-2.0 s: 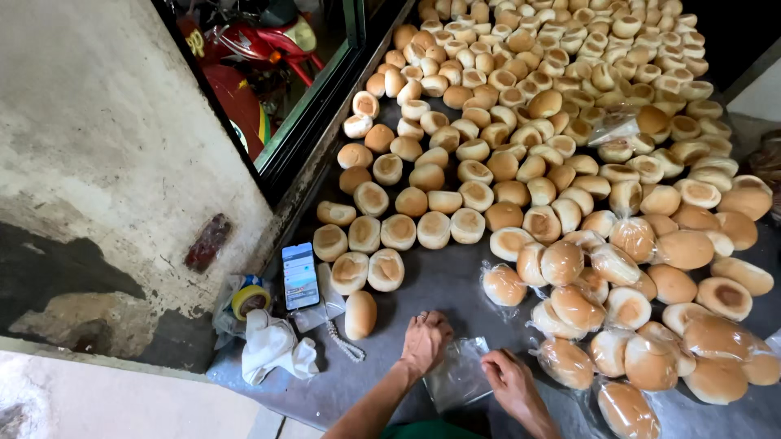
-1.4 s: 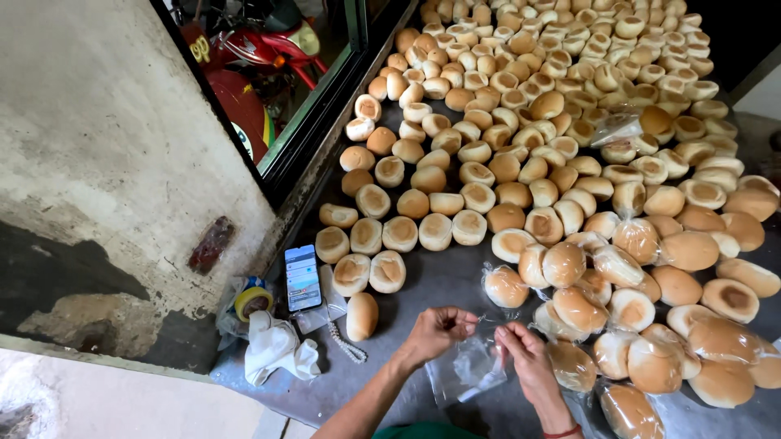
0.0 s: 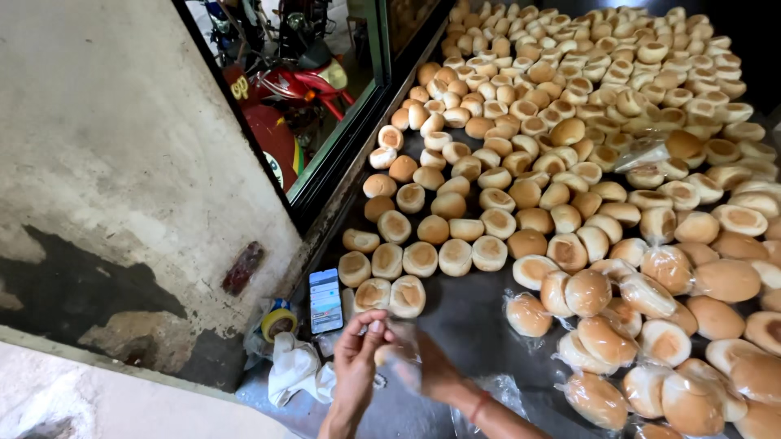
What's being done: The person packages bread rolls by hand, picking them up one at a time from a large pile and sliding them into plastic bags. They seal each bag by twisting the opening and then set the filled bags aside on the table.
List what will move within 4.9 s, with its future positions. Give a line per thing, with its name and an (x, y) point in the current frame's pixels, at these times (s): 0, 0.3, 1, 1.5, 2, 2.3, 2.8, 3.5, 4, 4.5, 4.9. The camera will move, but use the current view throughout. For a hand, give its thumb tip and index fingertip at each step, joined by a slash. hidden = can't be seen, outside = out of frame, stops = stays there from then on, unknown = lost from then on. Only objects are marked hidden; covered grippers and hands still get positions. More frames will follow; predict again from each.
oval golden bread roll: (383, 354) (396, 319) (520, 345) (525, 348) (513, 350) (518, 352) (517, 357) (473, 346) (475, 364) (514, 320) (509, 409)
clear plastic bag: (404, 354) (377, 350) (483, 368) (484, 355) (480, 375) (474, 358) (500, 367) (474, 355) (476, 360) (513, 324) (507, 405)
left hand: (381, 325)/(387, 315) (376, 327)/(382, 317) (484, 357)/(492, 326) (473, 349)/(479, 343) (478, 366)/(488, 336) (468, 363)/(475, 325) (493, 374)/(509, 329) (473, 378)/(503, 343) (482, 339)/(485, 332) (482, 337)/(479, 311) (496, 370)/(499, 310)
right hand: (383, 357)/(386, 355) (386, 350)/(370, 337) (537, 352)/(523, 330) (547, 355)/(542, 329) (525, 360)/(533, 330) (534, 359)/(539, 327) (500, 372)/(515, 329) (494, 374)/(496, 355) (514, 349)/(514, 354) (504, 365)/(506, 363) (511, 357)/(507, 354)

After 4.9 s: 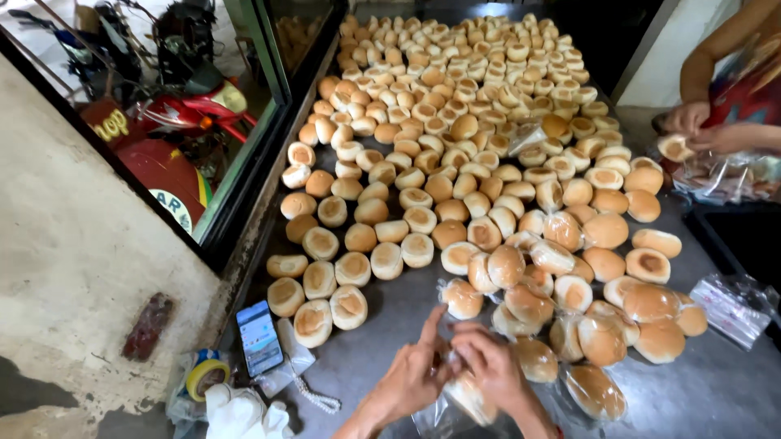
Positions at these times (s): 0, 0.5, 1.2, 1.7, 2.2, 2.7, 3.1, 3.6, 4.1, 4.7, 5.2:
oval golden bread roll: (470, 396) (471, 377) (473, 354) (614, 265) stops
clear plastic bag: (467, 393) (456, 329) (473, 351) (614, 265) stops
clear plastic bag: hidden hidden hidden (445, 384) (447, 375) (469, 317) (469, 330) (456, 340) (459, 363) (459, 364) (456, 354)
left hand: (451, 362)/(441, 303) (454, 328)/(445, 274) (446, 323)/(440, 299) (442, 356)/(439, 345) (451, 347)/(447, 351) (449, 309)/(453, 303) (442, 297)/(453, 294) (447, 323)/(454, 326) (452, 342)/(450, 346) (457, 344)/(457, 340) (451, 339)/(450, 318)
right hand: (463, 345)/(458, 343) (460, 341)/(458, 332) (503, 339)/(501, 338) (481, 343)/(490, 325) (459, 349)/(456, 353) (497, 308)/(492, 310) (485, 320)/(486, 319) (466, 318)/(475, 306) (466, 323)/(467, 331) (464, 330)/(467, 332) (472, 336)/(474, 336)

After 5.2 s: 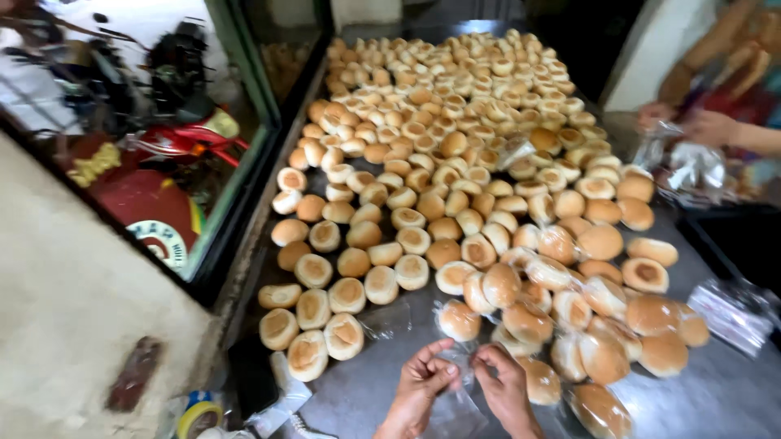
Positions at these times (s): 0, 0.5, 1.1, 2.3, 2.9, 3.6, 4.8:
oval golden bread roll: (571, 310) (571, 310) (583, 301) (465, 372) (449, 370) (488, 381) (454, 412)
clear plastic bag: (456, 380) (441, 402) (433, 381) (441, 384) (453, 373) (489, 378) (454, 408)
left hand: (451, 366)/(448, 343) (410, 384)/(426, 379) (412, 384)/(414, 374) (443, 382)/(440, 341) (468, 387)/(476, 364) (446, 371)/(446, 370) (459, 384)/(460, 382)
right hand: (472, 361)/(474, 360) (575, 334)/(578, 324) (580, 296)/(587, 283) (467, 378)/(479, 343) (472, 387)/(464, 361) (507, 375)/(502, 375) (461, 392)/(461, 377)

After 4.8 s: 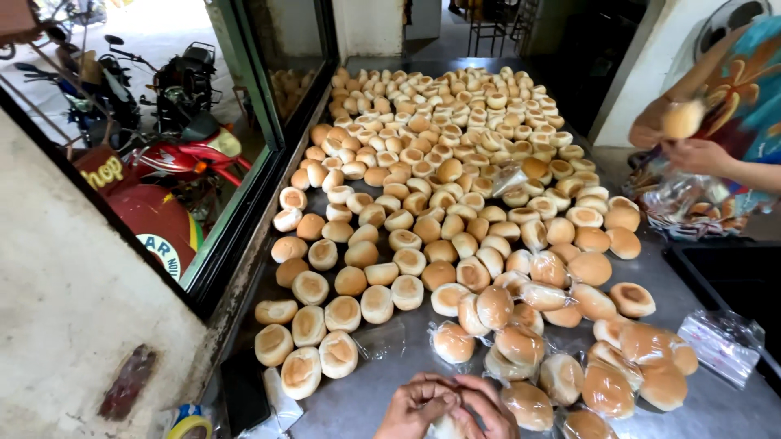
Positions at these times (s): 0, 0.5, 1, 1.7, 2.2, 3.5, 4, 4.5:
oval golden bread roll: (444, 428) (439, 408) (452, 396) (536, 334) (575, 341) stops
oval golden bread roll: (527, 320) (527, 320) (527, 320) (527, 320) (527, 320) hidden (532, 318) (508, 322)
clear plastic bag: (444, 426) (439, 406) (452, 394) (536, 334) (575, 341) stops
clear plastic bag: (381, 341) (381, 341) (381, 341) (381, 341) (447, 405) (391, 390) hidden hidden
left hand: (450, 402)/(451, 400) (417, 372)/(421, 366) (440, 367)/(440, 366) (409, 375)/(406, 356) (452, 391)/(456, 397) (364, 384)/(371, 375) unknown
right hand: (452, 411)/(452, 395) (483, 416)/(480, 413) (455, 398)/(465, 386) (575, 366)/(564, 357) (465, 388)/(461, 362) (501, 348)/(504, 338) (516, 320)/(543, 315) (512, 333)/(524, 318)

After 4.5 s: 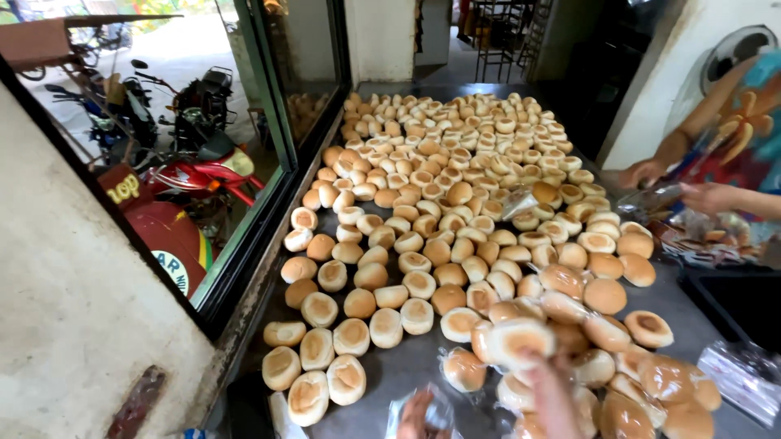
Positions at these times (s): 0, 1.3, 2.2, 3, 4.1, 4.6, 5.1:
oval golden bread roll: (520, 343) (477, 407) (429, 399) (495, 436) (468, 438) (534, 387) (574, 342)
clear plastic bag: hidden (458, 415) (431, 405) (492, 432) (468, 434) (534, 387) (574, 342)
right hand: (524, 354)/(536, 339) (477, 415)/(480, 382) (463, 406)/(454, 382) (499, 392)/(495, 373) (473, 413)/(473, 397) (558, 399)/(551, 394) (485, 410)/(482, 393)

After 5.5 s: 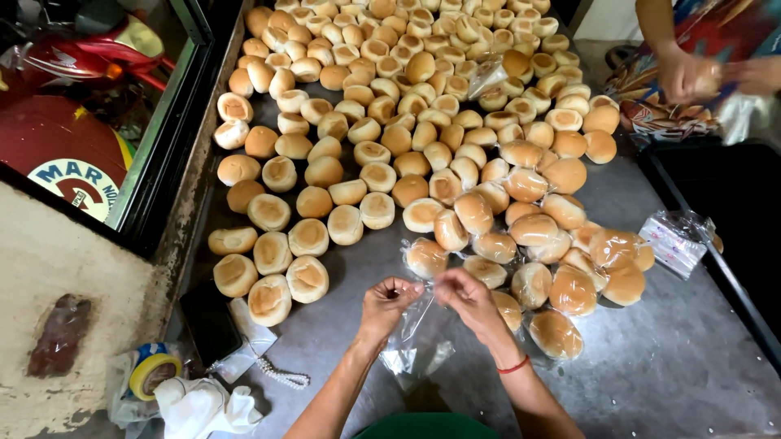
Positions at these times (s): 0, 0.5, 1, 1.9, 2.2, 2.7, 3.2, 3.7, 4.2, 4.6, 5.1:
oval golden bread roll: (423, 215) (423, 215) (423, 215) (423, 215) (421, 213) (428, 204) (409, 256) (411, 283) (415, 326) (445, 243) (429, 279)
clear plastic bag: (415, 320) (420, 326) (417, 320) (410, 301) (382, 284) (390, 257) (403, 267) (406, 297) (414, 320) (443, 245) (424, 284)
left hand: (419, 288)/(415, 292) (414, 291)/(411, 291) (407, 294)/(402, 283) (392, 277)/(390, 263) (374, 269)/(379, 262) (391, 258)/(383, 236) (400, 269)/(404, 235) (399, 300)/(408, 271) (392, 303)/(400, 286) (416, 277)/(420, 277) (425, 264)/(431, 263)
right hand: (439, 290)/(437, 282) (449, 275)/(448, 282) (443, 274)/(452, 264) (423, 273)/(420, 270) (401, 237)/(407, 212) (433, 202)/(434, 191) (411, 280)/(412, 241) (414, 305)/(415, 275) (429, 304)/(432, 303) (466, 276)/(463, 275) (442, 276)/(435, 271)

